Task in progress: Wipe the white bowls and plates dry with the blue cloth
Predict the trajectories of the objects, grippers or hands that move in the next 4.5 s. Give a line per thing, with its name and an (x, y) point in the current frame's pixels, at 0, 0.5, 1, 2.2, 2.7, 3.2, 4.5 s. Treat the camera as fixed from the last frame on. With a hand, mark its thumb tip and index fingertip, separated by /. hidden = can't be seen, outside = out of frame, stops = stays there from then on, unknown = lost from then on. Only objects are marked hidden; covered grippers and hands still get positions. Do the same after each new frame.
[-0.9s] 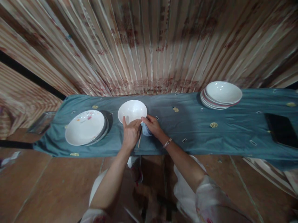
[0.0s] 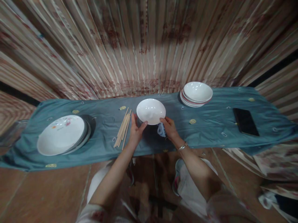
white ceramic bowl: (151, 111) (150, 115) (156, 120) (155, 119) (155, 120) (155, 120) (157, 122)
blue wiping cloth: (161, 130) (167, 132) (159, 122) (150, 124) (155, 122) (156, 119) (152, 110)
left hand: (147, 121)/(137, 111) (146, 117)/(148, 116) (152, 121)/(151, 119) (150, 121)/(150, 122) (151, 121)/(149, 118) stops
right hand: (159, 118)/(158, 121) (161, 118)/(159, 121) (157, 121)/(155, 115) (153, 132)/(147, 128) (159, 130)/(155, 131) (162, 126)/(156, 122) (155, 120)/(150, 108)

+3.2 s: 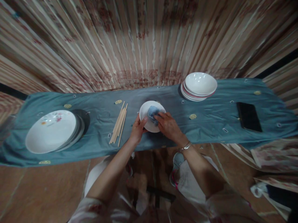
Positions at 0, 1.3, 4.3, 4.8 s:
blue wiping cloth: (153, 114) (149, 104) (155, 135) (150, 128)
right hand: (159, 122)/(153, 117) (152, 115)/(147, 102) (153, 135)/(151, 129) (146, 127)/(148, 125)

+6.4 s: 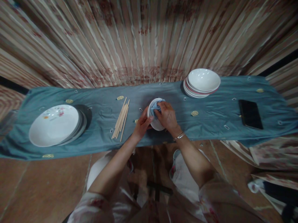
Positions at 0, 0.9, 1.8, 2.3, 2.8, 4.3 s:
blue wiping cloth: (155, 108) (159, 117) (157, 124) (155, 120) (152, 107) (168, 117)
right hand: (156, 109)/(155, 105) (160, 120)/(157, 117) (155, 124)/(149, 117) (154, 120)/(148, 111) (153, 111)/(149, 101) (169, 117)/(169, 117)

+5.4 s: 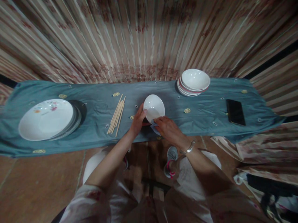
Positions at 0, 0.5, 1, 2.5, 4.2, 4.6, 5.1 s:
blue wiping cloth: (156, 128) (149, 120) (149, 108) (163, 109) (152, 117) (155, 107) (150, 105)
left hand: (148, 109)/(146, 103) (142, 106)/(147, 103) (147, 108)/(148, 104) (155, 119)/(145, 104) unknown
right hand: (155, 126)/(152, 124) (148, 117)/(147, 114) (148, 106)/(148, 98) (164, 107)/(164, 108) (148, 112)/(149, 111) (154, 102)/(151, 103) (154, 108)/(144, 101)

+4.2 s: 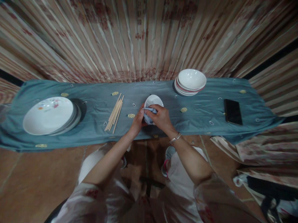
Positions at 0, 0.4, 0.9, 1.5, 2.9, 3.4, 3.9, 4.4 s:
white ceramic bowl: hidden (153, 110) (153, 111) (154, 111) (152, 112) (153, 114) (153, 113) (148, 108)
blue wiping cloth: (149, 115) (150, 105) (146, 104) (157, 104) (159, 109) (157, 106) (159, 108) (158, 111)
right hand: (144, 110)/(145, 110) (150, 101)/(147, 102) (150, 106)/(140, 100) (161, 103)/(159, 99) (163, 108)/(160, 107) (161, 104)/(157, 102) (162, 106)/(159, 106) (162, 110)/(159, 111)

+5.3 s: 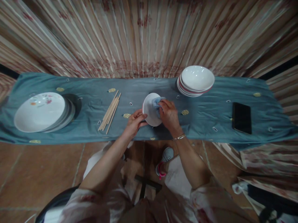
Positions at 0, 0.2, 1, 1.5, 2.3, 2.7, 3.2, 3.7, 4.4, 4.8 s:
blue wiping cloth: (157, 103) (159, 105) (151, 119) (148, 110) (158, 108) (155, 114) (151, 110) (151, 106) (151, 113) (149, 108)
left hand: (148, 115)/(146, 111) (148, 115)/(146, 111) (147, 114)/(142, 103) (147, 114)/(144, 103) stops
right hand: (161, 107)/(156, 105) (160, 108)/(156, 108) (152, 119)/(146, 112) (148, 114)/(142, 106) (160, 116)/(152, 112) (155, 121)/(148, 117) (149, 116)/(144, 108) (151, 111)/(146, 104) (151, 117)/(146, 113) (149, 110)/(145, 103)

